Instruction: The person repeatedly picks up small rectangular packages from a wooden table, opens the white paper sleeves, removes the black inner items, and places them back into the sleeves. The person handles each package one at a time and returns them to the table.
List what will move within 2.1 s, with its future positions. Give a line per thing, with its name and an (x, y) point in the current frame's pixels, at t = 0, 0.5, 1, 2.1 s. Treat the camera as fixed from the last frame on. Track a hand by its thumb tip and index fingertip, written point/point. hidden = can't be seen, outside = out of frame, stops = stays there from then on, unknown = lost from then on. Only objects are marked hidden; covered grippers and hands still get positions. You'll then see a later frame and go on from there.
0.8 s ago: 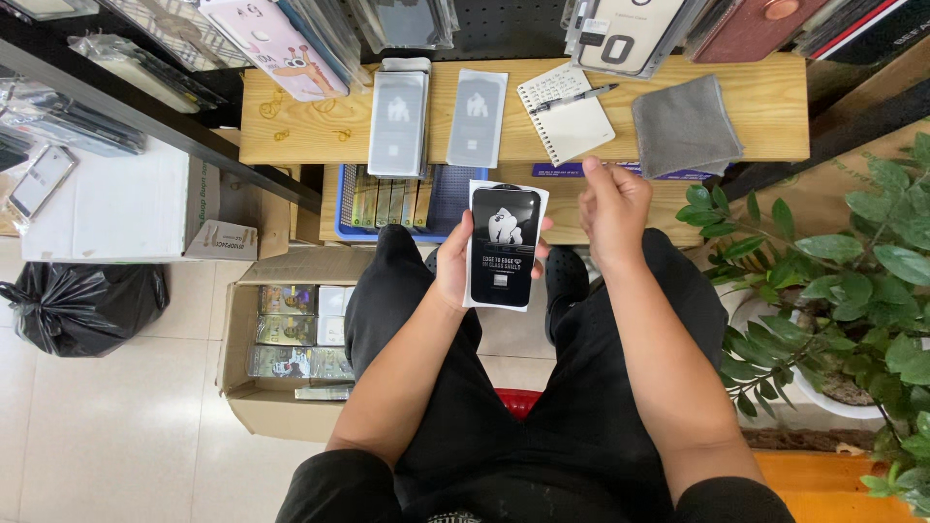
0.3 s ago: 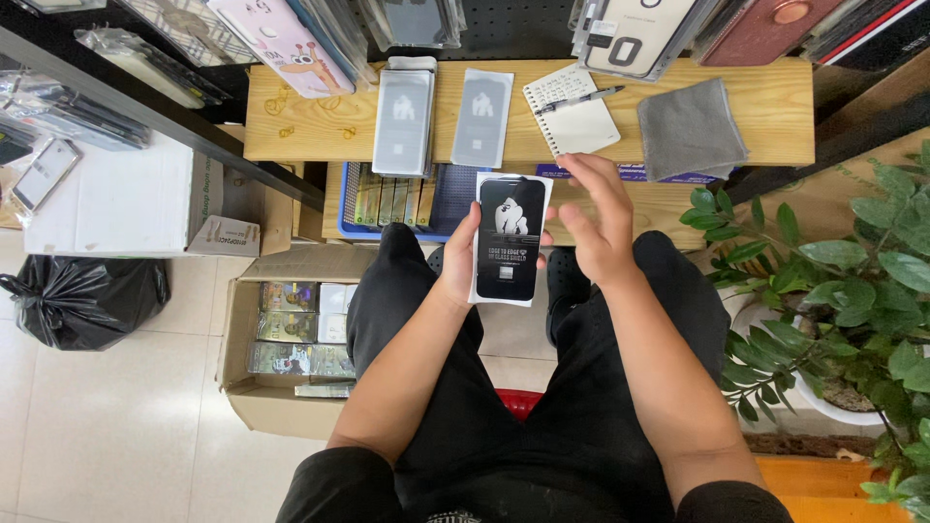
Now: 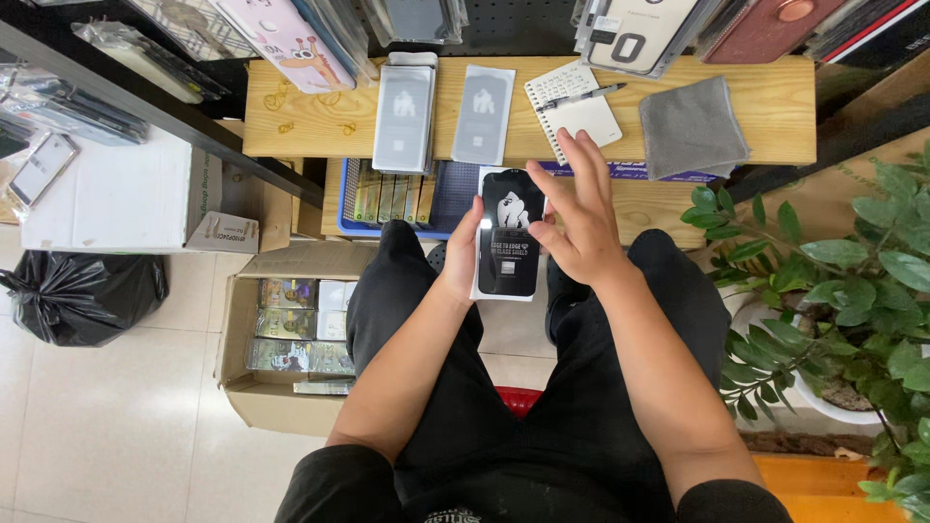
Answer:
black gorilla-print screen protector with white sleeve: (510, 234) (477, 207) (477, 209) (448, 194)
left hand: (481, 187)/(536, 196) (441, 167)/(504, 166) (433, 169)/(500, 167) (406, 163)/(467, 147)
right hand: (531, 224)/(528, 165) (491, 267)/(472, 217) (497, 275)/(476, 217) (457, 315)/(436, 262)

